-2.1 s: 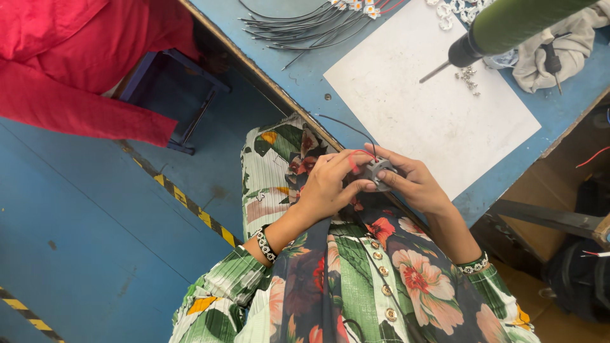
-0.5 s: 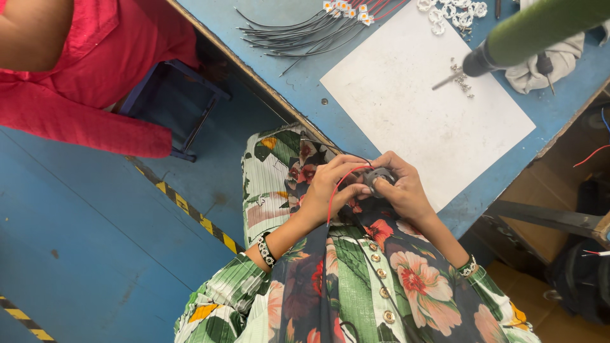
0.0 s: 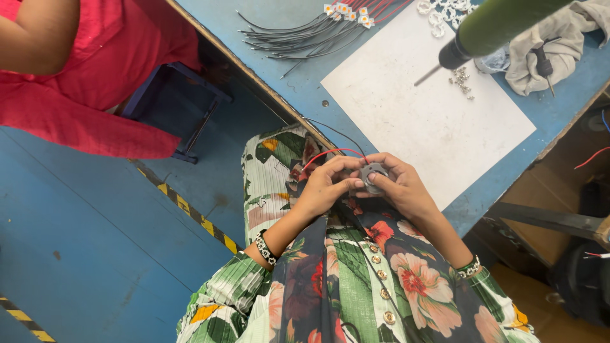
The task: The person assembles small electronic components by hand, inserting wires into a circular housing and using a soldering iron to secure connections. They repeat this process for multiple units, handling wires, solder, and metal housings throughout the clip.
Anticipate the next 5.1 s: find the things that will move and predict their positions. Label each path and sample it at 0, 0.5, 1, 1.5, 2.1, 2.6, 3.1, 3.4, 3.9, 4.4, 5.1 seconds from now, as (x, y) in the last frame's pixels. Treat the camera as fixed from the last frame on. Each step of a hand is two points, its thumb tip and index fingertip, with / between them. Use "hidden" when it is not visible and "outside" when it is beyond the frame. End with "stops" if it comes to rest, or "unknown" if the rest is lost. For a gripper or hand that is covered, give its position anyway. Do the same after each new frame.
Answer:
gray metal housing with LED and wires: (374, 177) (374, 179) (366, 174) (349, 186) outside outside outside outside stops
empty gray metal housing: hidden hidden hidden outside outside outside outside outside outside (352, 12) (417, 131)
left hand: (358, 183)/(361, 168) (364, 187)/(366, 168) (324, 166)/(306, 122) (352, 192)/(355, 161) outside outside outside outside outside (337, 3)/outside (390, 91)/(399, 58)
right hand: (371, 175)/(362, 163) (373, 175)/(370, 166) (387, 151)/(362, 141) (401, 152)/(364, 138) (376, 140)/(377, 128) (370, 139)/(371, 132) (361, 142)/(364, 136) (362, 144)/(362, 140) (362, 142)/(365, 142) (352, 136)/(358, 140) (429, 178)/(425, 187)

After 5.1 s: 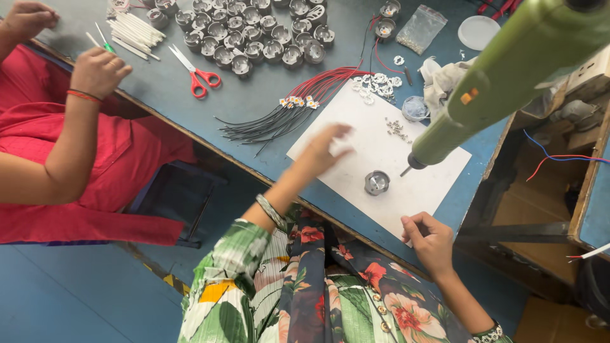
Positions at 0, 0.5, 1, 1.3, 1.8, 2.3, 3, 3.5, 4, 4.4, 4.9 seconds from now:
LED chip with red and black wires: hidden (285, 101) (247, 77) (219, 110) (359, 216) (370, 210) (367, 213) (364, 210) (359, 208) (363, 211) (362, 215)
white plastic LED holder ring: hidden hidden hidden hidden hidden hidden (350, 178) (362, 210) (359, 208) (363, 210) (362, 214)
left hand: (349, 152)/(348, 127) (281, 102)/(274, 98) (250, 67)/(244, 67) (214, 114)/(210, 105) (356, 218)/(351, 203) (357, 111)/(356, 101) (355, 172)/(353, 169) (359, 210)/(355, 205) (357, 208)/(352, 201) (361, 214)/(354, 202) (357, 218)/(350, 210)
right hand: (402, 218)/(403, 227) (403, 223)/(405, 229) (398, 222)/(401, 228) (400, 222)/(403, 227) (369, 222)/(369, 215) (377, 215)/(376, 210) (374, 214)/(375, 213) (374, 214)/(368, 214) (373, 214)/(365, 214) (371, 218)/(369, 216) (369, 220)/(368, 218)

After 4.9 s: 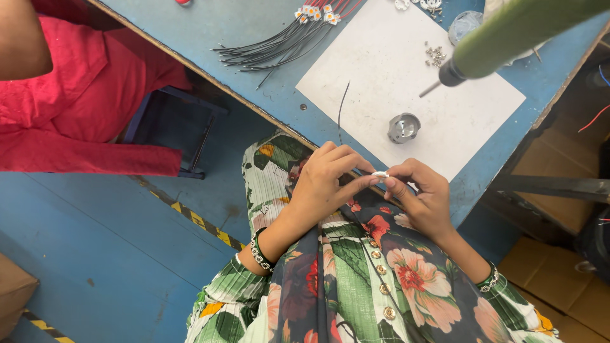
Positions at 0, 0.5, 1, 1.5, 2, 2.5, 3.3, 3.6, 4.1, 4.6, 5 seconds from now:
LED chip with red and black wires: (379, 175) (379, 180) (374, 183) (374, 190) (382, 201) (384, 217) (380, 215) (373, 208) (377, 211) stops
white plastic LED holder ring: (379, 174) (378, 179) (374, 182) (374, 189) (382, 201) (384, 217) (380, 215) (373, 208) (377, 211) stops
left hand: (375, 181)/(366, 171) (367, 187)/(366, 178) (367, 190)/(359, 184) (367, 193)/(363, 186) (374, 197)/(368, 190) (370, 217)/(374, 214) (369, 215)/(366, 210) (363, 208)/(361, 204) (366, 208)/(367, 206) (371, 213)/(373, 208) (370, 214)/(371, 208)
right hand: (387, 180)/(386, 177) (385, 179)/(384, 178) (382, 184)/(382, 184) (385, 195)/(380, 194) (388, 202)/(391, 195) (392, 212)/(395, 214) (482, 80)/(494, 72) (490, 61)/(494, 48) (480, 36)/(485, 29) (463, 37)/(465, 35) (477, 38)/(476, 37)

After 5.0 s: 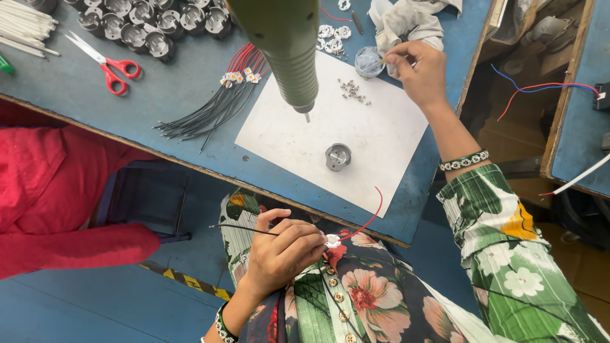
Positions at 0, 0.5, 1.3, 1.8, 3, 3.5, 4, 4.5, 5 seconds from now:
thin white applicator stick: (381, 61) hidden hidden (379, 67) hidden (412, 61) (361, 220) (359, 230) (358, 232)
right hand: (389, 55)/(389, 54) (392, 55)/(394, 54) (404, 48)/(403, 49) (395, 65)/(392, 65) (419, 52)/(421, 38) (425, 63)/(424, 60) (381, 215)/(382, 211) (374, 225)/(375, 222) (374, 227)/(371, 228)

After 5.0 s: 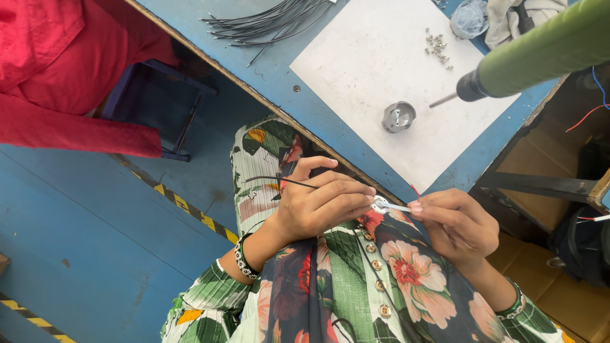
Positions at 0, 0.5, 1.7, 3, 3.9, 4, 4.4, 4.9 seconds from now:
LED chip with red and black wires: (380, 204) (382, 210) (384, 209) (369, 204) (366, 202) (367, 202) (373, 189) (379, 186)
white plastic LED holder ring: (380, 204) (382, 210) (384, 209) (369, 204) (366, 202) (367, 202) (373, 189) (379, 186)
left hand: (370, 207)/(365, 200) (372, 213)/(368, 206) (370, 215)/(370, 206) (357, 205)/(355, 200) (354, 204)/(351, 199) (355, 205)/(352, 200) (364, 190)/(359, 187) (368, 185)/(365, 180)
right hand: (418, 207)/(419, 206) (414, 209)/(416, 209) (432, 206)/(435, 202) (497, 52)/(499, 51) (504, 35)/(498, 31) (490, 35)/(494, 27) (500, 78)/(508, 67) (391, 188)/(402, 182)

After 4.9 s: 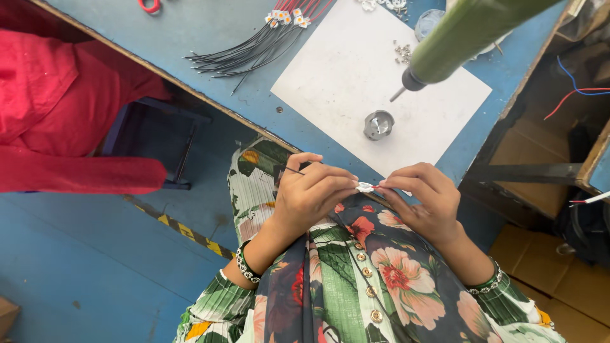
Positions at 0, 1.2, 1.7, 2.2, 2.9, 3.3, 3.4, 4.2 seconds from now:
right hand: (378, 189)/(386, 182) (488, 51)/(489, 45) (409, 190)/(404, 172) (395, 203)/(385, 193) (393, 201)/(387, 194) (395, 202)/(393, 190) (395, 203)/(391, 192) (390, 202)/(388, 193)

